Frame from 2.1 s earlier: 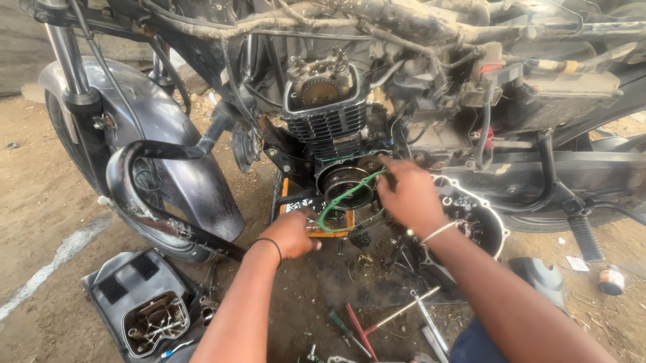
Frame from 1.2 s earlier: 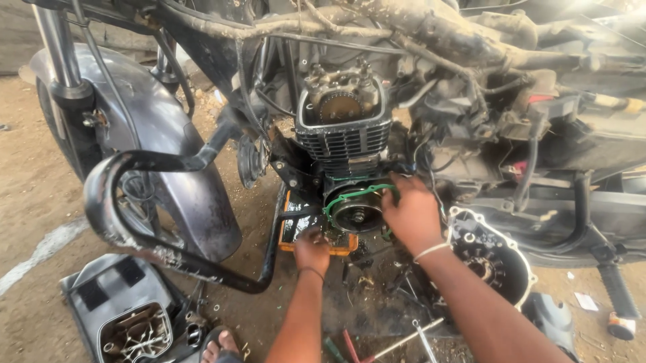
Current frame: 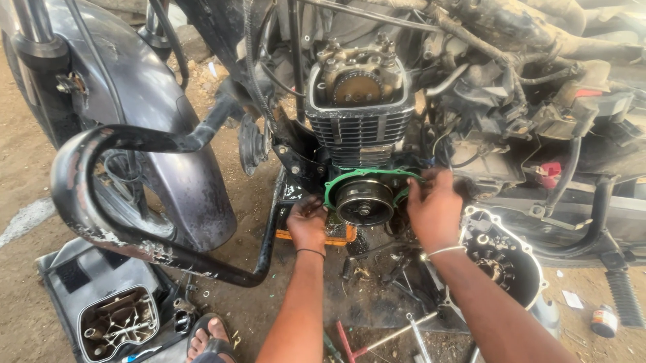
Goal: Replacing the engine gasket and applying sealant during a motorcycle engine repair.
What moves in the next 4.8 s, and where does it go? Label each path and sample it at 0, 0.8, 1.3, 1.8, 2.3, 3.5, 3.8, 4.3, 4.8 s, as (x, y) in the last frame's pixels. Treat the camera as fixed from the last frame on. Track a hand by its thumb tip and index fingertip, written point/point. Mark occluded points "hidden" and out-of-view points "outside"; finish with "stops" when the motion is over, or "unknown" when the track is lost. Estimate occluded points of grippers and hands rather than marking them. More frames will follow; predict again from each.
left hand: (325, 209)/(317, 199) (326, 210)/(321, 202) (326, 209)/(323, 198) (328, 207)/(325, 200) (331, 205)/(328, 207) (333, 214)/(324, 201) (329, 211)/(321, 205) (332, 227)/(324, 182) (323, 218)/(313, 194)
right hand: (412, 181)/(427, 176) (426, 181)/(432, 177) (429, 180)/(431, 178) (433, 177)/(436, 175) (425, 185)/(434, 181) (418, 184)/(433, 179) (415, 190)/(434, 183) (402, 200)/(404, 184) (401, 205)/(406, 171)

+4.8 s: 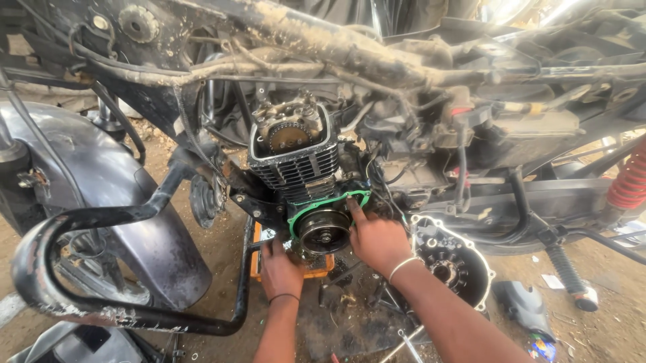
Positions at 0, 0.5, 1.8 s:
green engine gasket: (327, 212) (315, 207) (315, 207)
left hand: (291, 254)/(278, 234) (263, 272)/(264, 251) (281, 284)/(274, 270)
right hand: (354, 228)/(352, 197) (364, 291)/(357, 264) (330, 259)/(335, 243)

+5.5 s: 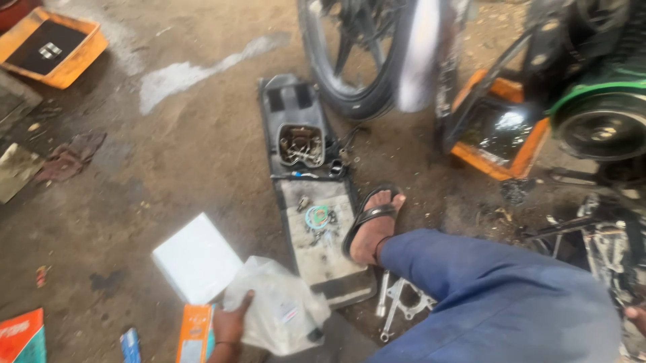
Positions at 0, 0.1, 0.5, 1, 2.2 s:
translucent plastic bag: (277, 306) (271, 300) (264, 286) hidden hidden
left hand: (253, 292)/(231, 296) (241, 285)/(223, 284) (237, 247)/(211, 224) (375, 187)/(387, 182) outside/(638, 330)

